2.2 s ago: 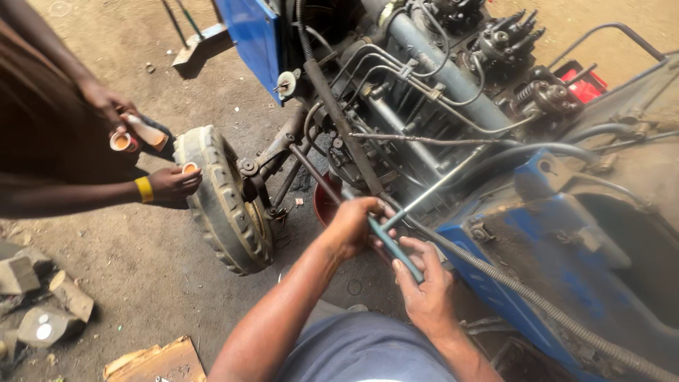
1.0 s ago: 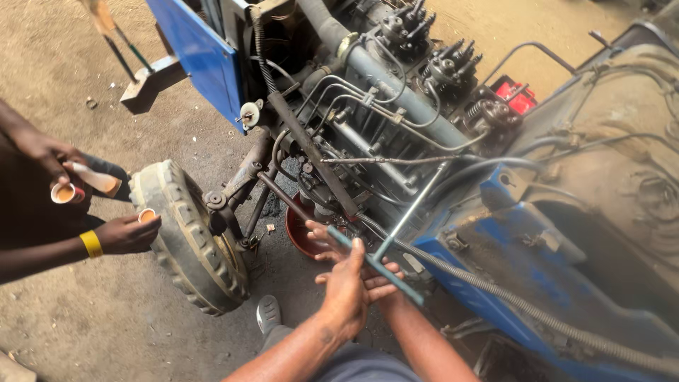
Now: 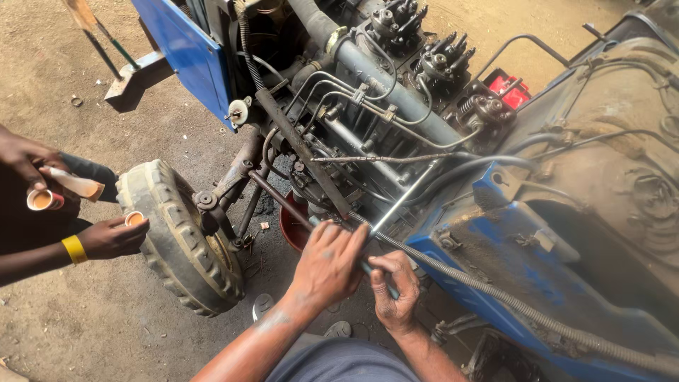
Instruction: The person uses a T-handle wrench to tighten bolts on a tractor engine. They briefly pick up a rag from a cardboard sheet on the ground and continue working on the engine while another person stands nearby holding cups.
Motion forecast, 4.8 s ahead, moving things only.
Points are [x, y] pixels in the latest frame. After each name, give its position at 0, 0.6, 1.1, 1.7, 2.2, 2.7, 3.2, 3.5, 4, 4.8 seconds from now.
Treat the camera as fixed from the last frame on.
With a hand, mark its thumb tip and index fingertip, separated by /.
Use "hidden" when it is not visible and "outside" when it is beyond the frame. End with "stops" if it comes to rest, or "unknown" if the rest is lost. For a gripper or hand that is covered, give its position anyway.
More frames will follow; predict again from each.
T-handle socket wrench: [397, 206] [397, 213] [398, 217] [390, 214] [400, 206] [389, 204] [387, 222] [396, 211] [399, 209] [395, 199]
left hand: [358, 261]/[363, 222] [362, 228]/[392, 239] [355, 233]/[398, 240] [431, 312]/[403, 252] [424, 319]/[465, 270] [407, 272]/[420, 241] [330, 208]/[324, 185] [373, 273]/[387, 227] [376, 236]/[381, 224] [378, 226]/[380, 222]
right hand: [373, 273]/[371, 261] [416, 264]/[401, 256] [326, 257]/[321, 232] [311, 224]/[305, 215] [316, 227]/[314, 222] [324, 248]/[329, 247] [375, 295]/[377, 277] [371, 290]/[380, 280] [445, 299]/[422, 250] [360, 248]/[353, 231]

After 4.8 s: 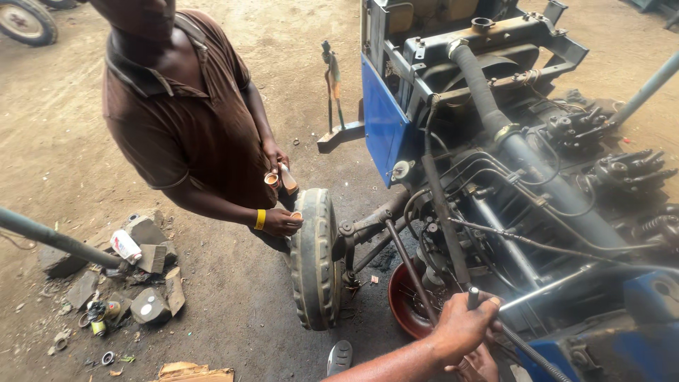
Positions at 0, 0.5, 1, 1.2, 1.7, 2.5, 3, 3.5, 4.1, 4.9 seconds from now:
T-handle socket wrench: [527, 297] [535, 288] [525, 289] [525, 293] [515, 307] [520, 321] [525, 314] [512, 311] [522, 308] [523, 310]
left hand: [496, 303]/[501, 305] [487, 344]/[514, 314] [488, 320]/[495, 289] [483, 295]/[502, 313] [467, 299]/[521, 326] outside/[525, 377] [468, 359]/[502, 310] [471, 287]/[512, 315] [463, 288]/[515, 320] [478, 294]/[492, 298]
right hand: [468, 334]/[465, 316] [483, 328]/[468, 306] [493, 333]/[490, 329] [566, 359]/[538, 353] [463, 298]/[440, 266] [452, 346]/[457, 349] outside [506, 365]/[512, 351] [437, 285]/[438, 261] [452, 349]/[462, 354]

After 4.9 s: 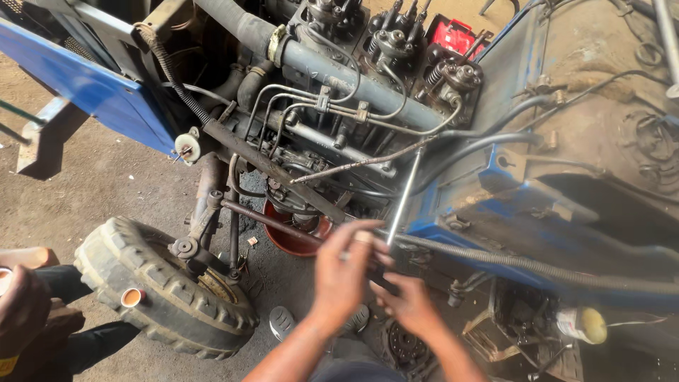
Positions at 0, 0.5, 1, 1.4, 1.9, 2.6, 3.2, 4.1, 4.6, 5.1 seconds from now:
T-handle socket wrench: [399, 215] [398, 218] [407, 226] [397, 230] [395, 231] [441, 336] [435, 336] [422, 329] [416, 325] [415, 324]
left hand: [369, 241]/[378, 231] [388, 297]/[389, 285] [397, 268]/[432, 296] [351, 273]/[358, 284] [332, 269]/[348, 259] [421, 139]/[417, 143] [405, 135]/[420, 142] stops
right hand: [373, 287]/[380, 280] [341, 273]/[348, 252] [413, 269]/[404, 267] [385, 275]/[390, 276] [380, 278]/[378, 248] outside/[471, 379] outside/[462, 370] [439, 373]/[447, 355] [434, 371]/[441, 352] [431, 368]/[439, 351]

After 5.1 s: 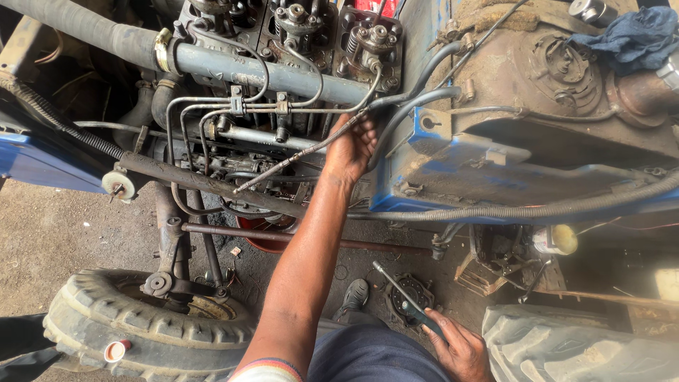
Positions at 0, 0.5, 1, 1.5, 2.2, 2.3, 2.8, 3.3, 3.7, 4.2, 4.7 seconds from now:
small metal bolt: hidden hidden hidden hidden hidden hidden [360, 124] [348, 150] [326, 185] [291, 197] [275, 199]
left hand: [344, 110]/[365, 116] [344, 112]/[366, 117] [344, 115]/[363, 119] [346, 111]/[364, 117] [347, 113]/[361, 119] [347, 113]/[364, 119] [351, 126]/[367, 132] [349, 161]/[345, 153] [327, 193]/[327, 189] [293, 210]/[285, 208] [276, 211]/[271, 206]

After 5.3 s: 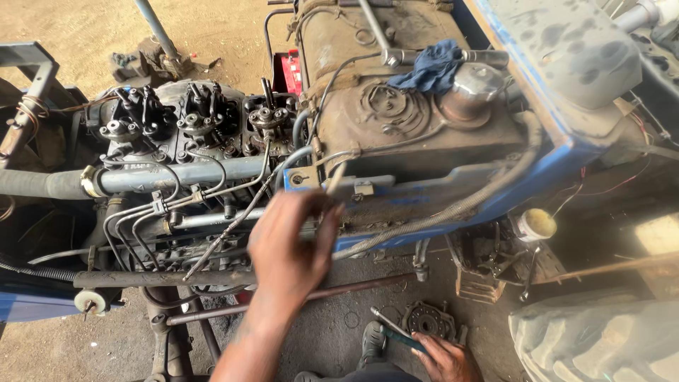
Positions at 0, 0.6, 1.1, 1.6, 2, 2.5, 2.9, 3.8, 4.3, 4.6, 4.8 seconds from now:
T-handle socket wrench: [390, 325] [410, 314] [409, 312] [408, 311] [396, 313] [375, 330] [382, 335] [378, 340] [392, 353] [451, 342] [489, 326]
small metal bolt: [336, 178] [348, 135] [356, 102] [390, 93] stops
small metal bolt: hidden hidden hidden hidden hidden hidden hidden [275, 229] [331, 322] [369, 317] [390, 314]
left hand: [332, 210]/[324, 203] [394, 106]/[382, 90] [383, 96]/[371, 88] [393, 105]/[383, 90] [311, 250]/[308, 247] [249, 189]/[259, 188] [246, 173]/[265, 175] [273, 235]/[283, 249] [329, 331]/[324, 328] [356, 332]/[358, 326] [384, 324]/[387, 318]
right hand: [419, 355]/[416, 332] [437, 342]/[434, 326] [436, 339]/[433, 325] [432, 338]/[430, 324] [426, 331]/[424, 315] [412, 347]/[411, 330] [419, 359]/[417, 339] [415, 359]/[414, 343] [423, 376]/[422, 360] [472, 373]/[473, 358] [501, 366]/[501, 350]

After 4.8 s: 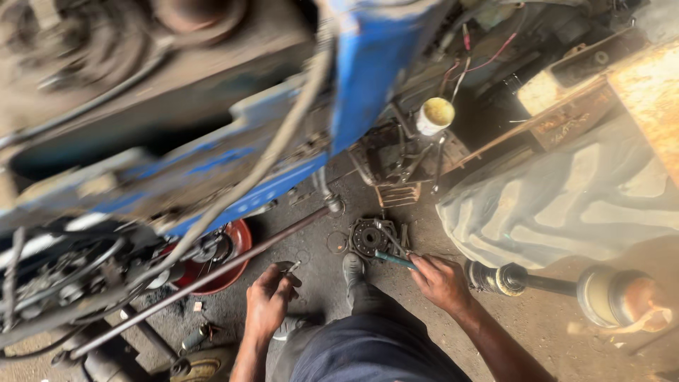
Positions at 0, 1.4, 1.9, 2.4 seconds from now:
T-handle socket wrench: [390, 242] [377, 167] [400, 167] [400, 167]
left hand: [288, 279]/[292, 271] [82, 41]/[50, 10] [140, 96]/[71, 31] unknown
right hand: [413, 269]/[410, 255] [386, 181]/[387, 162] [388, 228]/[384, 219] [380, 214]/[365, 198]

